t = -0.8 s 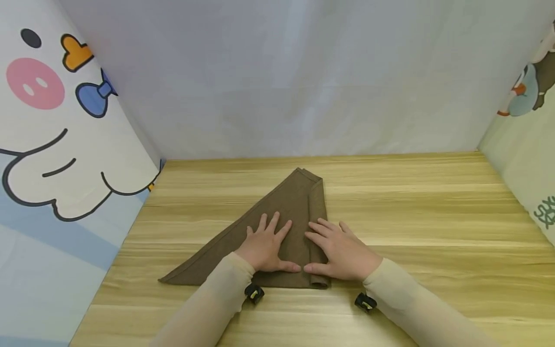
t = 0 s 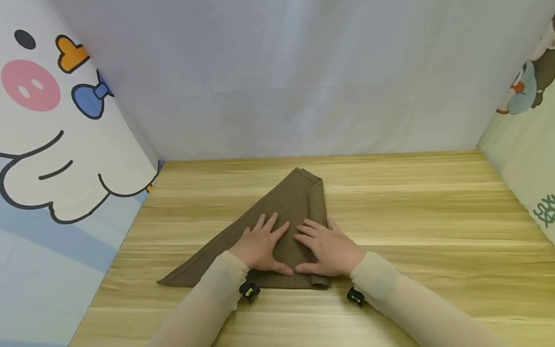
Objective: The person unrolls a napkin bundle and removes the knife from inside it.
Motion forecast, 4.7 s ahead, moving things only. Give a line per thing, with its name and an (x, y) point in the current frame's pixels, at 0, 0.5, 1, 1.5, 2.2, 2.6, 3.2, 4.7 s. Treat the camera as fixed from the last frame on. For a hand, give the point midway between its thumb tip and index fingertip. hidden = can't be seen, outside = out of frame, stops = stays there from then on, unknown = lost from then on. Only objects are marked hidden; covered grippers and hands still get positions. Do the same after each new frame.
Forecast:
iridescent table knife: hidden hidden (326, 194) (329, 197) (330, 195) (331, 196) (338, 200) (352, 209)
right hand: (291, 247) (302, 246) (318, 244) (326, 244) (301, 247) (309, 246) (325, 246) (354, 244)

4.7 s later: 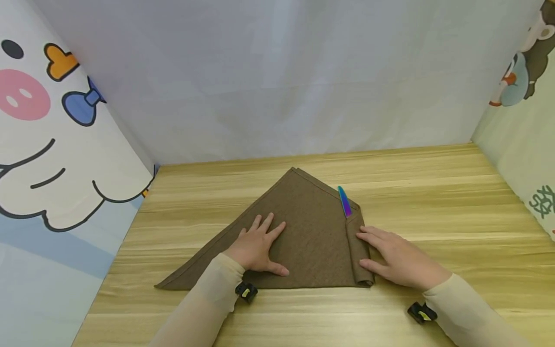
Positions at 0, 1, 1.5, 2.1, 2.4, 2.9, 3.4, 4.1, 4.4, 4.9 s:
iridescent table knife: (347, 207) (348, 207) (357, 207) (362, 214) (362, 215) (363, 215) (363, 216) (364, 219) (364, 219) (371, 219)
right hand: (350, 242) (333, 245) (341, 244) (353, 243) (359, 243) (364, 243) (364, 242) (350, 243) (351, 243) (357, 242)

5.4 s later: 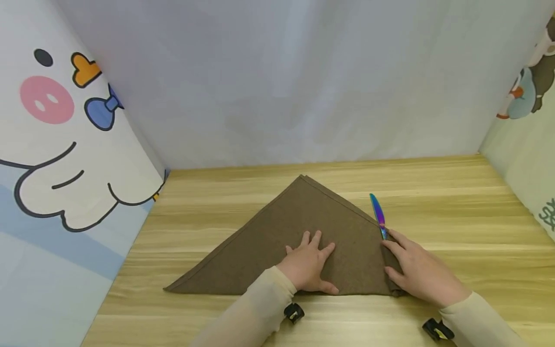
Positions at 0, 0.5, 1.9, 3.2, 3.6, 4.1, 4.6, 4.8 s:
iridescent table knife: (382, 227) (383, 229) (393, 229) (394, 229) (402, 230) (405, 229) (414, 231) (414, 231)
right hand: (373, 249) (380, 250) (379, 251) (383, 249) (387, 248) (394, 248) (404, 247) (404, 248)

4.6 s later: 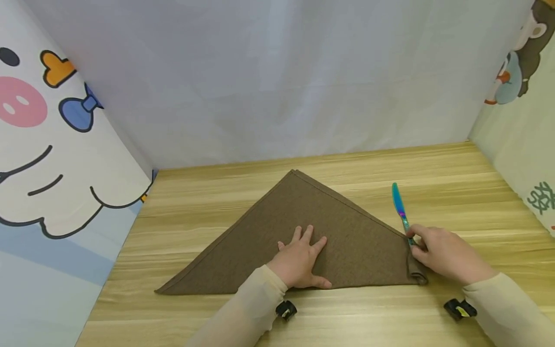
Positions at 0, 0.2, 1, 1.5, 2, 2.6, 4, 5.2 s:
iridescent table knife: (405, 222) (405, 222) (406, 224) (406, 224) (406, 224) (406, 224) (405, 221) (431, 206)
right hand: (396, 238) (395, 239) (405, 250) (420, 254) (441, 264) (411, 240) (405, 237) (423, 221)

